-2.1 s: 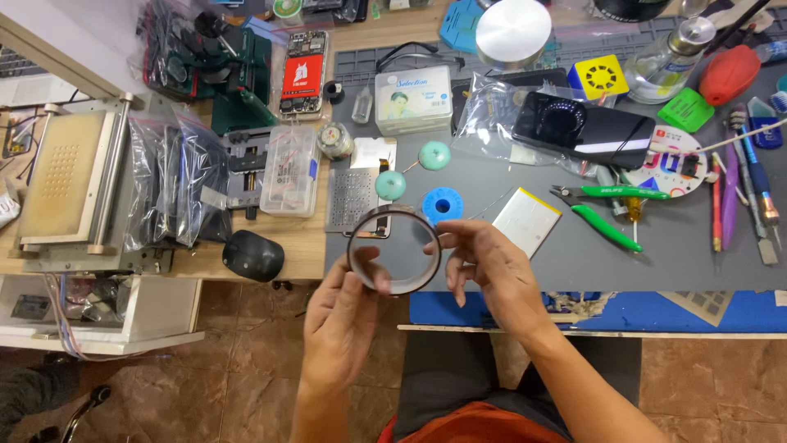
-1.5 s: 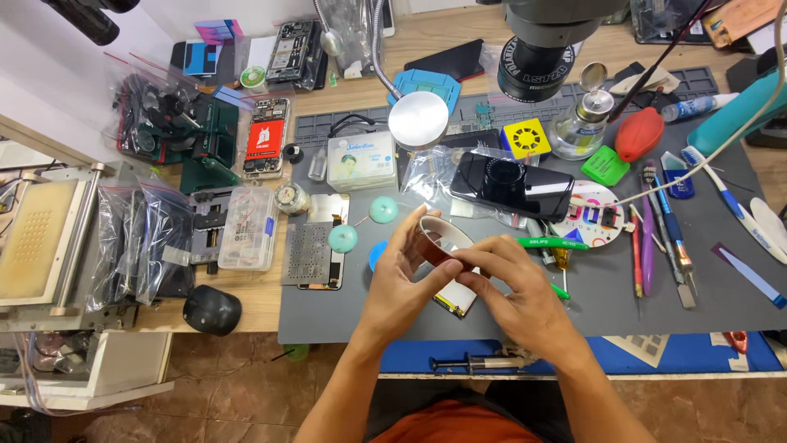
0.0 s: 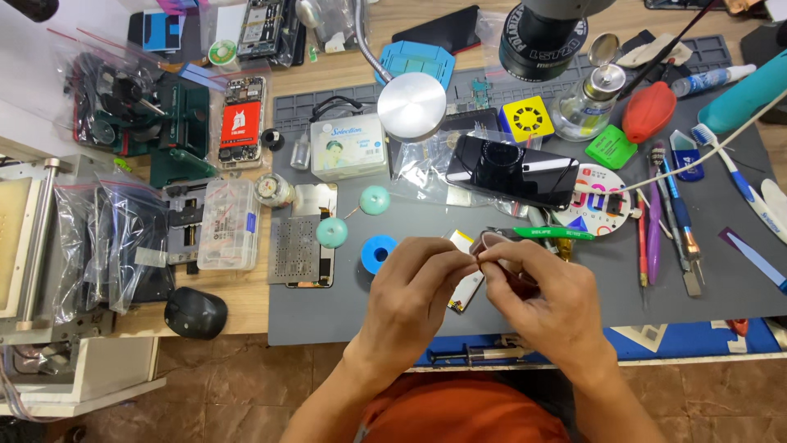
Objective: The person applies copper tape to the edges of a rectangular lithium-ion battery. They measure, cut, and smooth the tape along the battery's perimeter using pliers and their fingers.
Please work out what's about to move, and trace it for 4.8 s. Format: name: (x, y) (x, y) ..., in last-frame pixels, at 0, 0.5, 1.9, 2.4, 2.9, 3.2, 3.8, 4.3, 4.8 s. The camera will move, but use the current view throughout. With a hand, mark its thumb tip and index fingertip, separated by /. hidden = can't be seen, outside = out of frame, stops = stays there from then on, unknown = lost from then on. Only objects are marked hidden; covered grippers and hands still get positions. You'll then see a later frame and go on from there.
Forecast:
copper-colored tape roll: (504, 260) (545, 241) (490, 232) (516, 222) (513, 246) (496, 250) (506, 244) (525, 239) (539, 233)
rectangular lithium-ion battery: (464, 276) (463, 272) (447, 270) (450, 282) (437, 274) (440, 282) (417, 283) (471, 262) (483, 268)
left hand: (467, 267)/(468, 255) (467, 302)/(428, 249) (448, 256)/(432, 225) (447, 262)/(444, 249) (436, 254)/(435, 233) (437, 257)/(449, 249) (412, 263)/(419, 241) (430, 262)/(439, 251) (439, 272)/(445, 251)
right hand: (489, 266)/(487, 258) (555, 253)/(566, 235) (474, 260)/(493, 224) (506, 243)/(520, 216) (518, 257)/(516, 240) (504, 262)/(497, 233) (504, 253)/(497, 247) (510, 254)/(536, 225) (515, 252)/(536, 217)

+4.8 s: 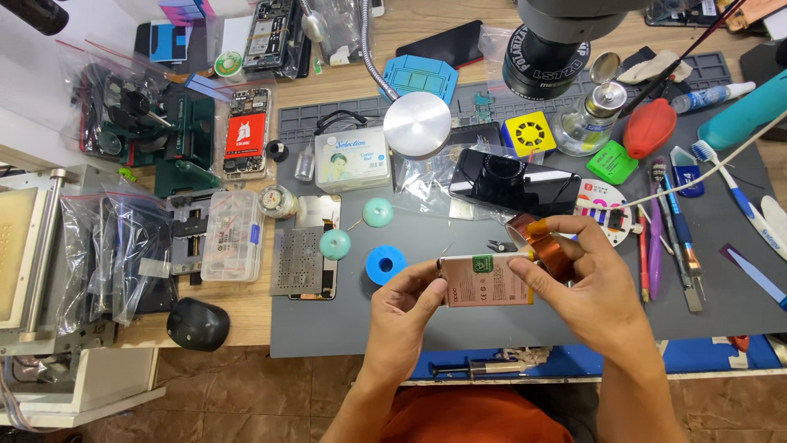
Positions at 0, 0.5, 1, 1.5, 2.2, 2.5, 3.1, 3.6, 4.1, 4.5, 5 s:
copper-colored tape roll: (541, 246) (547, 310) (482, 329) (485, 329) (482, 328) (458, 319) (466, 305) (481, 323) (560, 279) (566, 264) (557, 318)
rectangular lithium-ion battery: (486, 281) (474, 258) (486, 254) (486, 255) (482, 253) (468, 244) (463, 239) (478, 249) (488, 258) (497, 293) (477, 253)
left hand: (441, 283)/(448, 262) (434, 274)/(440, 252) (457, 289)/(464, 266) (460, 289)/(468, 264) (462, 283)/(466, 267) (430, 265)/(442, 261) (421, 258)/(433, 258) (445, 278)/(460, 266) (431, 279)/(448, 260) (466, 308)/(481, 295) (452, 272)/(459, 257)
right hand: (517, 265)/(538, 231) (525, 290)/(520, 294) (472, 283)/(469, 293) (474, 280)/(468, 293) (469, 279)/(465, 296) (461, 305)/(444, 269) (462, 297)/(459, 300) (465, 282)/(463, 296) (529, 279)/(558, 253) (529, 281)/(561, 246) (518, 315)/(510, 318)

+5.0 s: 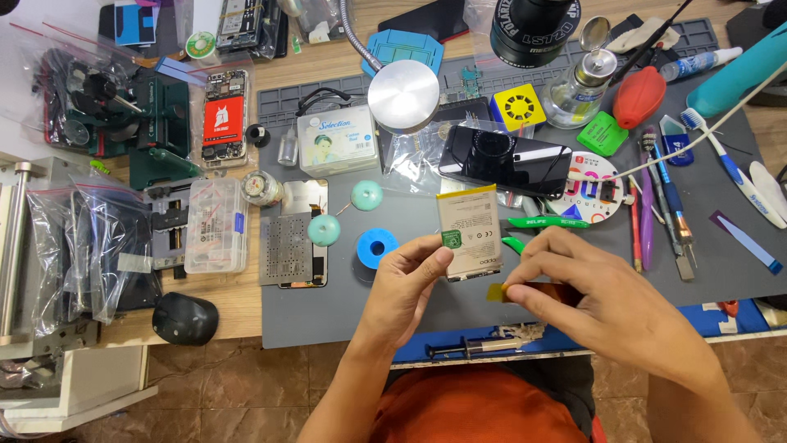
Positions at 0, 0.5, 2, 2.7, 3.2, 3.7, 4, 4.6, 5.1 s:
copper-colored tape roll: (553, 293) (516, 274) (510, 265) (512, 264) (526, 261) (525, 262) (525, 263) (512, 265) (481, 244)
rectangular lithium-ion battery: (470, 233) (480, 234) (477, 225) (449, 218) (453, 228) (451, 230) (451, 231) (442, 242) (405, 238)
left hand: (446, 253)/(452, 237) (460, 258)/(472, 244) (463, 272)/(473, 247) (438, 259)/(435, 232) (437, 270)/(434, 245) (434, 271)/(430, 246) (433, 273)/(429, 247) (463, 285)/(452, 240) (437, 262)/(427, 235)
right hand: (514, 292)/(506, 296) (476, 288)/(491, 288) (472, 277)/(495, 279) (491, 276)/(495, 244) (497, 270)/(498, 246) (497, 270)/(492, 254) (497, 268)/(492, 257) (485, 273)/(492, 271) (513, 236)/(511, 205)

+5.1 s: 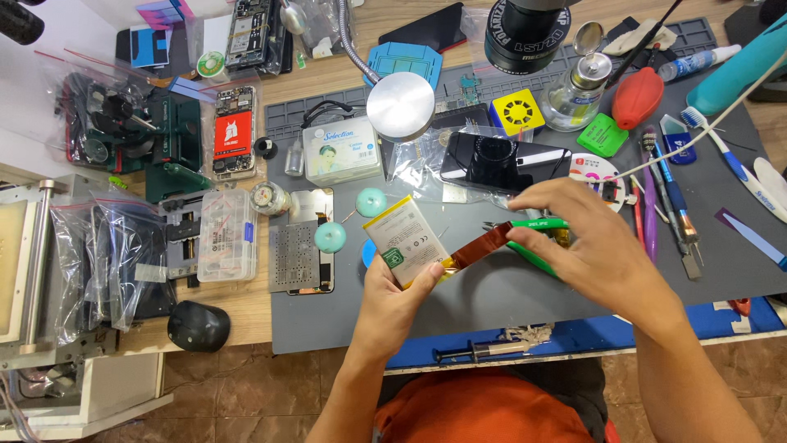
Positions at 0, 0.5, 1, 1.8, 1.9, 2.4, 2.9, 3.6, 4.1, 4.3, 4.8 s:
green-handled cutting pliers: (532, 239) (543, 240) (504, 309) (483, 298) (483, 299) (478, 294) (484, 300) (474, 308) (474, 306) (474, 304) (470, 300)
left hand: (439, 265)/(428, 239) (434, 268)/(426, 250) (426, 265)/(416, 250) (428, 269)/(416, 251) (428, 269)/(418, 251) (431, 272)/(422, 250) (423, 273)/(415, 253) (427, 278)/(417, 254) stops
right hand: (512, 237)/(510, 208) (535, 261)/(537, 218) (518, 303)/(485, 315) (488, 292)/(473, 316) (490, 292)/(470, 305) (487, 303)/(477, 305) (498, 304)/(477, 305) (491, 308)/(469, 305) stops

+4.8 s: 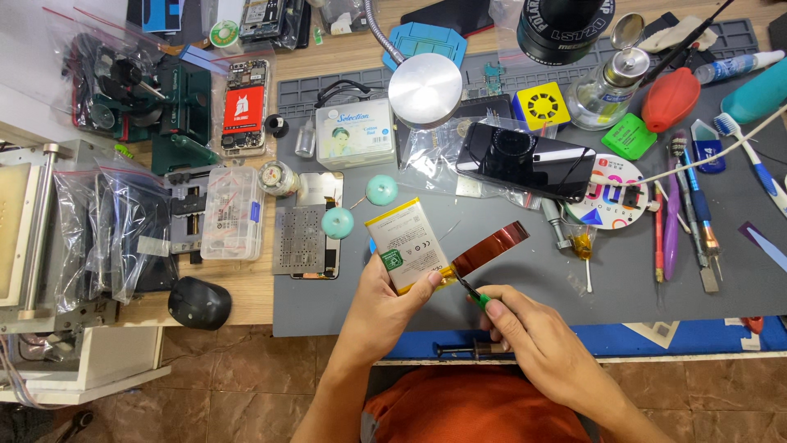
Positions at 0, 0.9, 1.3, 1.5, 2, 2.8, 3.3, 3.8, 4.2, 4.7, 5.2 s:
copper-colored tape roll: (489, 249) (458, 231) (460, 235) (460, 238) (516, 224) (481, 228) stops
green-handled cutting pliers: (483, 300) (480, 307) (480, 309) (479, 309) (545, 270) (499, 295) (497, 293) (497, 292) (502, 295) (505, 299) (498, 293)
left hand: (437, 275)/(426, 247) (433, 276)/(423, 251) (432, 281)/(425, 254) (431, 281)/(428, 256) (438, 287)/(439, 259) (448, 282)/(434, 243) (454, 279)/(441, 240) (454, 279)/(439, 239) (454, 279)/(439, 238) (456, 277)/(438, 235) (449, 274)/(434, 238)
right hand: (495, 303)/(473, 304) (487, 304)/(462, 309) (488, 305)/(463, 307) (488, 304)/(463, 305) (507, 272)/(539, 242) (506, 306)/(473, 276) (511, 302)/(479, 282) (508, 303)/(479, 283) (502, 305)/(486, 276) (498, 307)/(489, 277) (497, 301)/(474, 274)

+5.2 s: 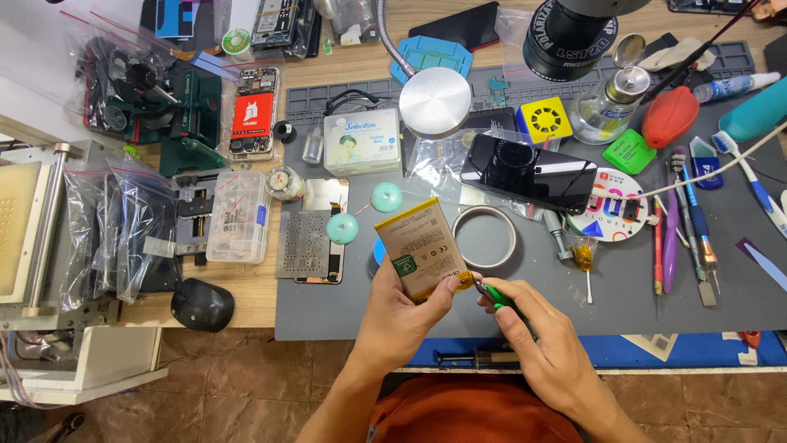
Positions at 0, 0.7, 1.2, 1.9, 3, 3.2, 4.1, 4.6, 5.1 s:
rectangular lithium-ion battery: (422, 250) (420, 249) (425, 251) (425, 236) (470, 289) (475, 296) (484, 277) (480, 273) (480, 267)
green-handled cutting pliers: (502, 302) (505, 306) (507, 308) (516, 306) (572, 282) stops
left hand: (454, 281)/(439, 245) (454, 279)/(439, 246) (458, 280)/(444, 248) (417, 254)/(425, 225) (461, 287)/(464, 281) (464, 284)/(469, 277) (481, 277)/(477, 278) (461, 272)/(474, 273) (470, 260)/(469, 237)
right hand: (501, 309)/(478, 282) (500, 310)/(483, 290) (503, 313)/(488, 305) (501, 315)/(510, 283) (508, 292)/(508, 296) (509, 295)/(509, 297) (498, 279)/(502, 277) (505, 276)/(501, 274) (504, 265)/(499, 261)

